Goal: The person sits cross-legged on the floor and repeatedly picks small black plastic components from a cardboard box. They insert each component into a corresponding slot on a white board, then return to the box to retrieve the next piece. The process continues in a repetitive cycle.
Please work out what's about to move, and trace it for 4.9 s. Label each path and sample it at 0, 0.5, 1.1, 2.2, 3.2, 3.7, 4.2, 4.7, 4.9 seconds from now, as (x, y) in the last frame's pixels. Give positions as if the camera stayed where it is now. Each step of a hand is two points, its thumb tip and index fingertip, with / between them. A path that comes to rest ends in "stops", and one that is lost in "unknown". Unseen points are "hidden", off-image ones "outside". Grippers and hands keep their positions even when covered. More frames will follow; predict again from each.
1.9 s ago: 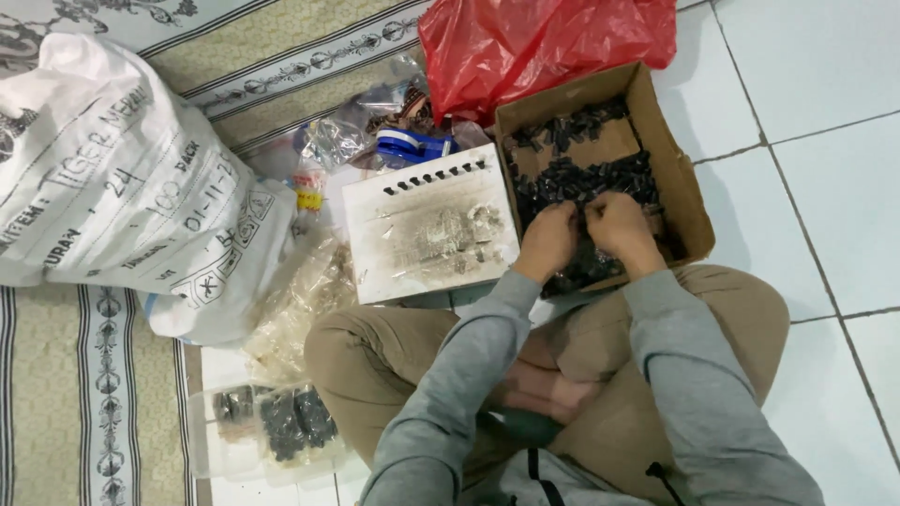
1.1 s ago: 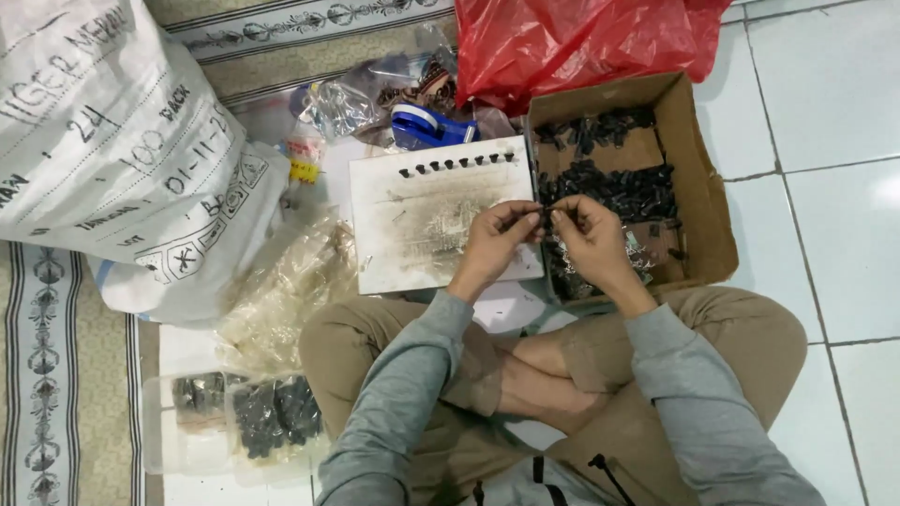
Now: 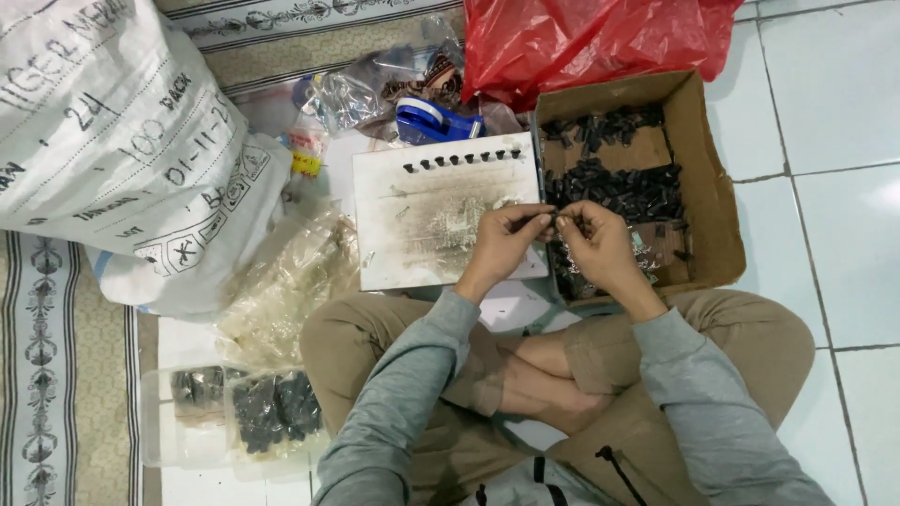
small black plastic component: (554, 215) (546, 212) (395, 171) (395, 163) stops
left hand: (549, 216)/(553, 205) (533, 218)/(531, 202) (379, 221)/(352, 182) (379, 206)/(358, 177) (603, 263)/(604, 270) (596, 260)/(595, 269) (599, 254)/(598, 253) (598, 252)/(594, 251) (605, 224)/(613, 217)
right hand: (565, 220)/(559, 220) (557, 214)/(556, 211) (393, 171)/(390, 164) (398, 169)/(392, 157) (673, 248)/(673, 259) (637, 243)/(632, 252) (617, 248)/(616, 242) (626, 239)/(627, 241) (615, 222)/(613, 217)

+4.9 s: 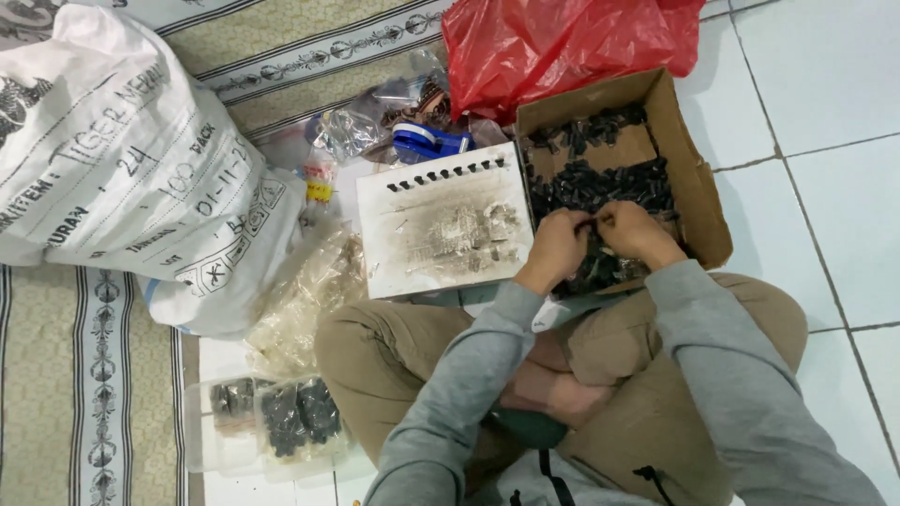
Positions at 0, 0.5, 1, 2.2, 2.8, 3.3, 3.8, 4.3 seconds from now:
small black plastic component: (593, 219) (499, 195) (492, 197) (487, 191) (377, 189) (385, 191) (378, 193) (376, 191)
left hand: (583, 224)/(592, 216) (462, 206)/(467, 198) (468, 199)/(471, 190) (464, 198)/(466, 187) (344, 248)/(327, 213) (368, 229)/(348, 201) (363, 225)/(346, 202) (363, 248)/(344, 214)
right hand: (599, 222)/(599, 217) (499, 195)/(494, 194) (496, 192)/(494, 191) (483, 194)/(483, 187) (363, 193)/(361, 186) (373, 196)/(370, 187) (371, 201)/(363, 188) (460, 264)/(458, 254)

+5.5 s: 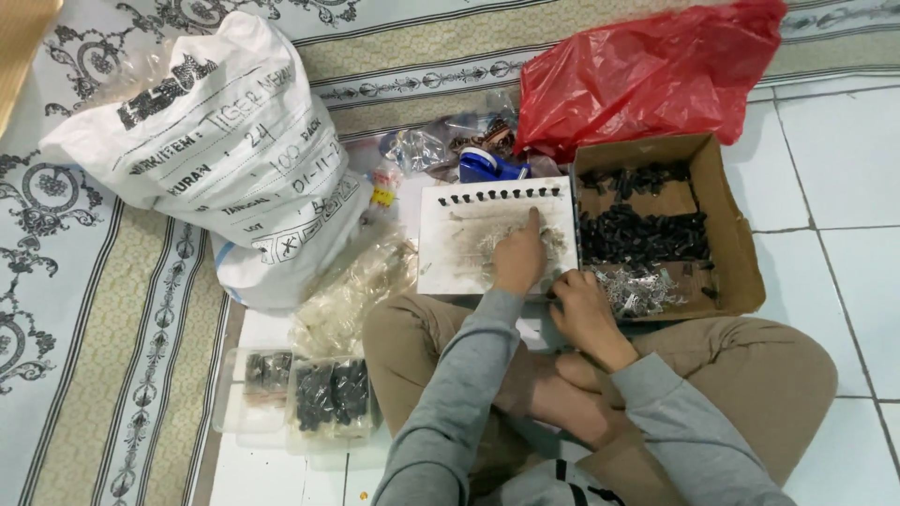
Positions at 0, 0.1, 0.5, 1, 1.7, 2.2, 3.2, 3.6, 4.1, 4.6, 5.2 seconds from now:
left hand: (537, 243)/(532, 212) (545, 235)/(535, 208) (525, 232)/(510, 210) (500, 234)/(485, 213) (498, 214)/(448, 179) (609, 279)/(613, 283) (615, 271)/(616, 284) (621, 269)/(620, 282) (613, 265)/(611, 277) (620, 264)/(621, 271) (542, 210)/(546, 202)
right hand: (554, 308)/(556, 297) (554, 308)/(556, 297) (552, 304)/(555, 297) (552, 304)/(554, 296) (585, 258)/(594, 225) (636, 296)/(642, 290) (636, 287)/(628, 290) (641, 285)/(639, 292) (629, 284)/(634, 293) (636, 269)/(635, 275) (565, 198)/(559, 199)

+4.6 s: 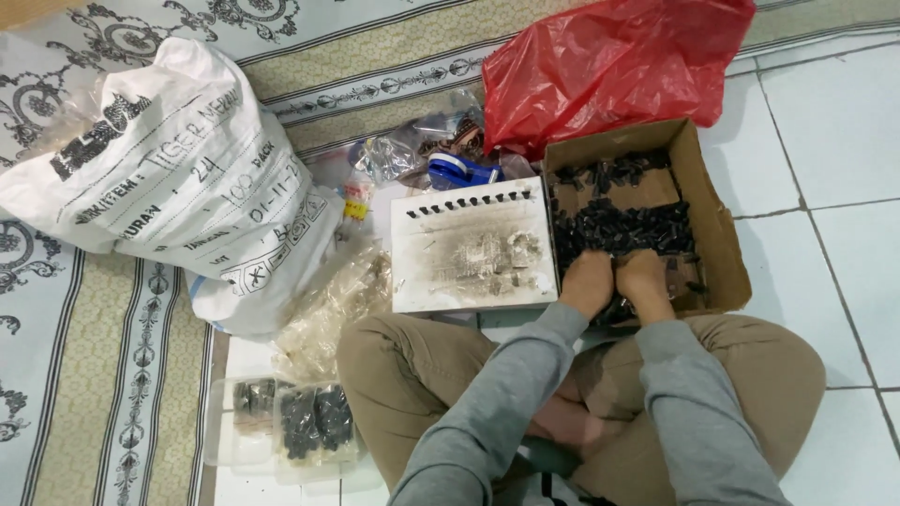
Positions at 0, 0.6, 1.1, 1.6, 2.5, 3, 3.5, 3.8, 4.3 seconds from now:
left hand: (598, 269)/(601, 277) (503, 229)/(508, 220) (509, 220)/(512, 212) (515, 220)/(517, 214) (510, 227)/(508, 205) (509, 226)/(506, 204) (552, 261)/(558, 260) (587, 290)/(591, 299) (596, 273)/(603, 279)
right hand: (620, 270)/(619, 275) (527, 215)/(520, 215) (525, 215)/(522, 215) (525, 219)/(522, 220) (526, 205)/(526, 201) (523, 208)/(522, 197) (593, 260)/(599, 253) (623, 298)/(620, 294) (620, 311)/(616, 304)

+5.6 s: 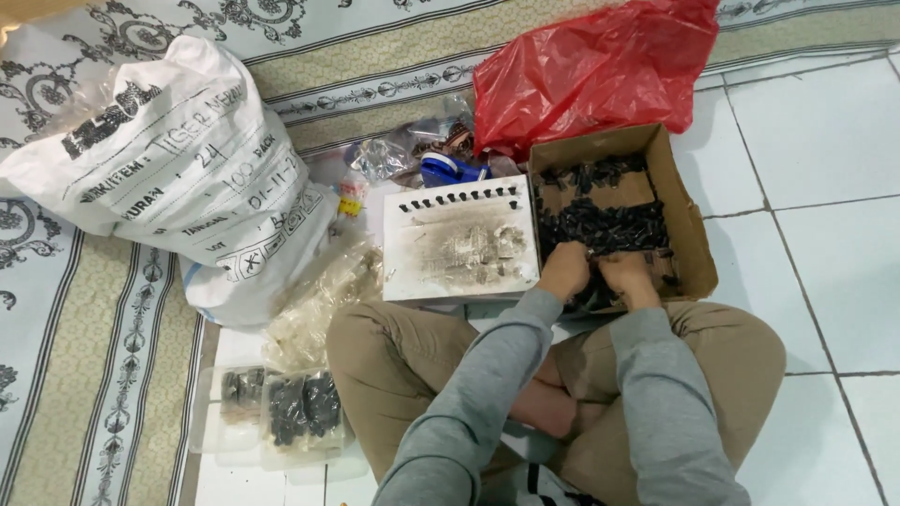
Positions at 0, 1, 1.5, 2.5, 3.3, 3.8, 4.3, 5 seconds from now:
small black plastic component: hidden (513, 226) (509, 222) (503, 221) (503, 204) stops
left hand: (580, 262)/(583, 273) (479, 221)/(484, 216) (490, 219)/(494, 212) (486, 218)/(490, 212) (481, 220)/(478, 199) (491, 221)/(490, 216) (574, 264)/(573, 273) (585, 273)/(585, 278)
right hand: (599, 260)/(605, 261) (510, 224)/(506, 221) (508, 213)/(506, 213) (500, 216)/(499, 210) (496, 203)/(497, 198) (519, 191)/(522, 178) (611, 288)/(611, 283) (605, 281)/(606, 281)

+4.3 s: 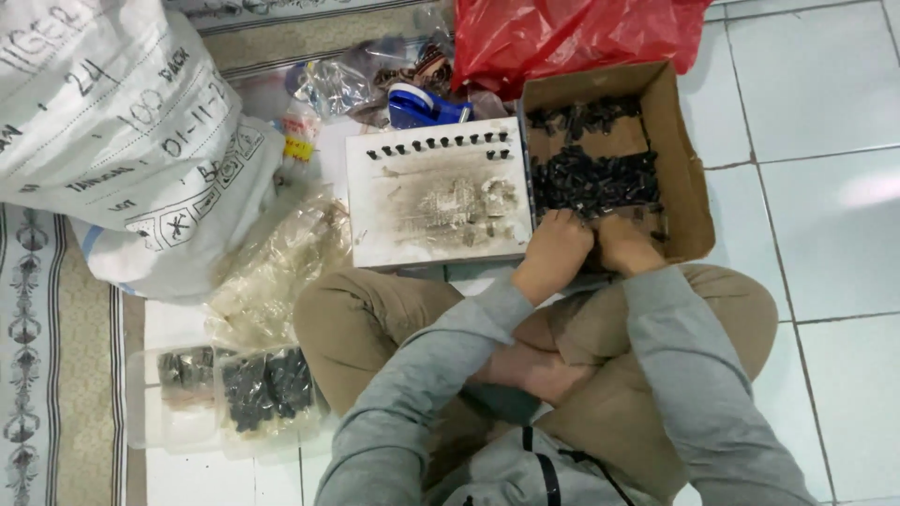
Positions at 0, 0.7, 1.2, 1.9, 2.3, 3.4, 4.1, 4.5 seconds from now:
left hand: (576, 231)/(576, 241) (577, 234)/(576, 239) (582, 229)/(585, 225) (586, 240)/(587, 247) (589, 222)/(591, 215) (441, 166)/(452, 160) (447, 166)/(456, 159) (446, 157)/(450, 148)
right hand: (604, 251)/(603, 246) (606, 247)/(603, 246) (605, 232)/(601, 226) (613, 235)/(611, 240) (606, 211)/(600, 213) (466, 163)/(464, 165) (468, 167)/(465, 170) (459, 157)/(459, 150)

